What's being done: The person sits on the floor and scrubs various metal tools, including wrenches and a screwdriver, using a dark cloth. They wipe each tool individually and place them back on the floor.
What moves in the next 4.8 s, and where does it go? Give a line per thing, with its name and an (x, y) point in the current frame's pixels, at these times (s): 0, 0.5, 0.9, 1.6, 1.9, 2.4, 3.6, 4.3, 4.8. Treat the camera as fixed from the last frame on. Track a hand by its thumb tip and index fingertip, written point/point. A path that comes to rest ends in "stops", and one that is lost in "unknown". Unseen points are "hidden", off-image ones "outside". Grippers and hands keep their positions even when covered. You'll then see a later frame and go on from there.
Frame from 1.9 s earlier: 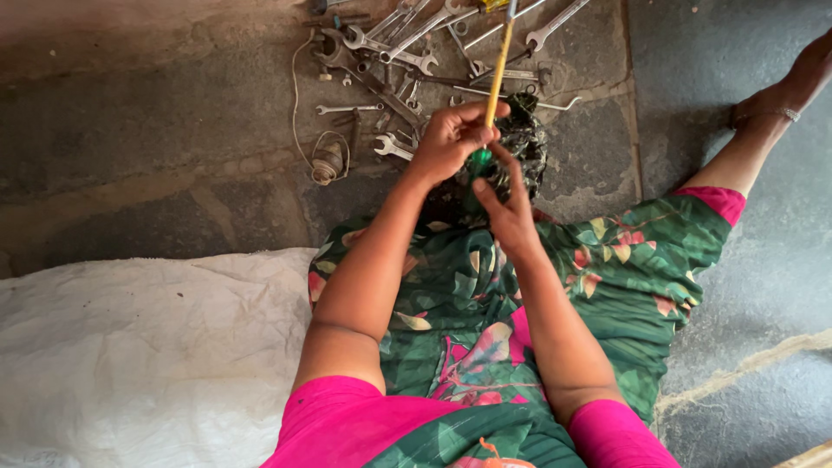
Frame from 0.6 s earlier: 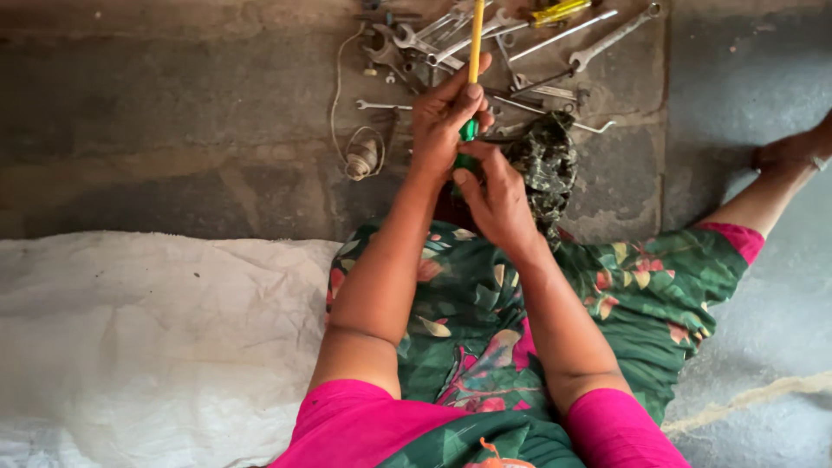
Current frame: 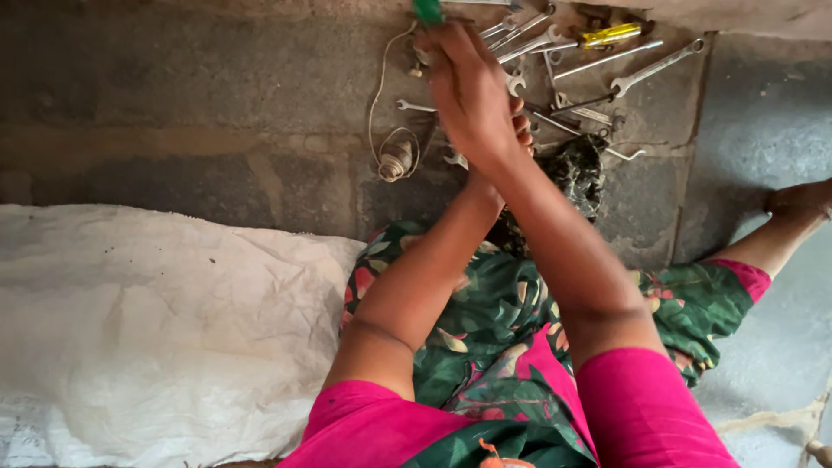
dark patterned cloth: (571, 177) (571, 177) (571, 177) (571, 177) (571, 177) (548, 191) (643, 216) (650, 217) (654, 222)
silver double open-ended wrench: (460, 161) (460, 161) (460, 161) (460, 161) (460, 161) (460, 161) (449, 159) (487, 161) (584, 221)
left hand: (490, 115)/(515, 112) (479, 111)/(496, 101) (497, 111)/(505, 112) (531, 198)/(525, 184) (541, 253)/(534, 232) (540, 279)/(516, 275) (479, 166)/(468, 185) (507, 191)/(503, 189) (581, 254)/(582, 246)
right hand: (445, 63)/(433, 43) (380, 11)/outside (603, 252)/(619, 229) (616, 297)/(629, 280) (616, 288)/(629, 271) (548, 256)/(558, 231) (601, 261)/(608, 251) (623, 252)/(632, 251) (604, 260)/(613, 259)

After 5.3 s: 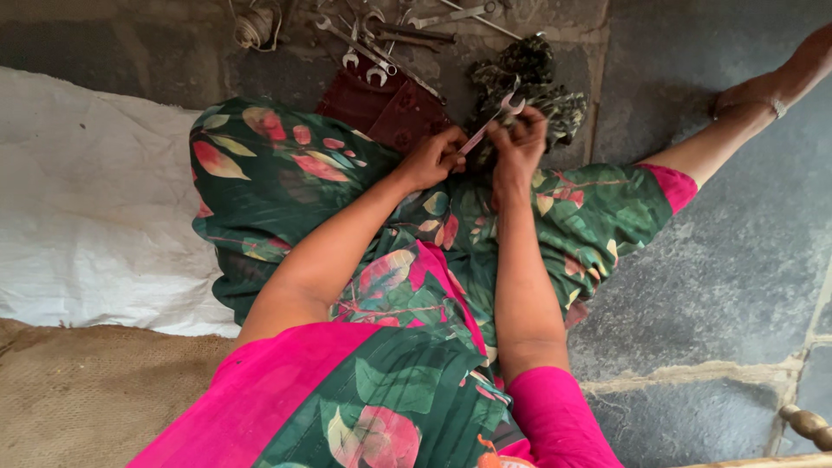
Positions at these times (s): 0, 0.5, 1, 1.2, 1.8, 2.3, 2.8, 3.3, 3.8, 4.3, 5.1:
dark patterned cloth: (526, 94) (514, 91) (503, 90) (503, 97) (513, 90) (527, 104) (521, 110) (523, 104) (525, 105) (524, 106) (561, 119)
silver double open-ended wrench: (482, 133) (486, 138) (481, 132) (484, 136) (486, 137) (478, 130) (446, 128) (411, 107) (419, 105) (427, 106) (470, 125)
left hand: (461, 157)/(465, 148) (463, 157)/(467, 151) (459, 153)/(463, 148) (459, 154)/(462, 150) (462, 154)/(463, 152) (466, 143)/(468, 132) (447, 126)/(452, 123) (404, 92)/(404, 97) (410, 94)/(414, 102) (422, 106)/(433, 103) (451, 135)/(455, 145)
right hand: (491, 128)/(517, 114) (502, 125)/(532, 103) (508, 120)/(532, 102) (532, 118)/(556, 102) (500, 129)/(521, 108) (461, 145)/(480, 116) (438, 163)/(465, 109) (464, 144)/(488, 116) (455, 146)/(475, 114) (452, 150)/(465, 117) (542, 133)/(560, 111)

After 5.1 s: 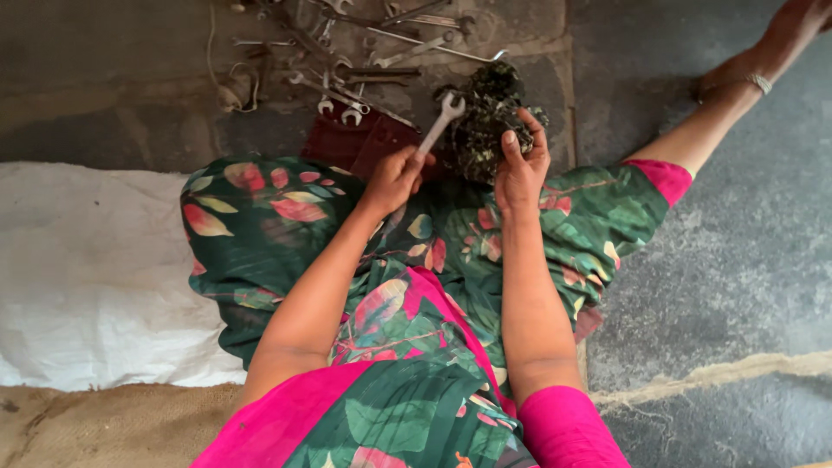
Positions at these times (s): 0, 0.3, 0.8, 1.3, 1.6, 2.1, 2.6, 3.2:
dark patterned cloth: (489, 120) (495, 115) (501, 128) (481, 140) (481, 148) (490, 157) (480, 138) (475, 132)
silver double open-ended wrench: (430, 140) (450, 154) (459, 175) (470, 186) (469, 200) (445, 195) (420, 165) (437, 164)
left hand: (422, 153)/(431, 161) (439, 167)/(440, 176) (442, 187)/(433, 186) (454, 204)/(447, 203) (454, 216)/(443, 216) (434, 211)/(433, 208) (412, 187)/(421, 182) (422, 190)/(427, 163)
right hand: (504, 133)/(519, 109) (503, 140)/(520, 101) (481, 164)/(493, 133) (493, 157)/(510, 140) (516, 149)/(532, 139) (495, 165)/(496, 135) (521, 136)/(518, 118) (477, 144)/(490, 128)

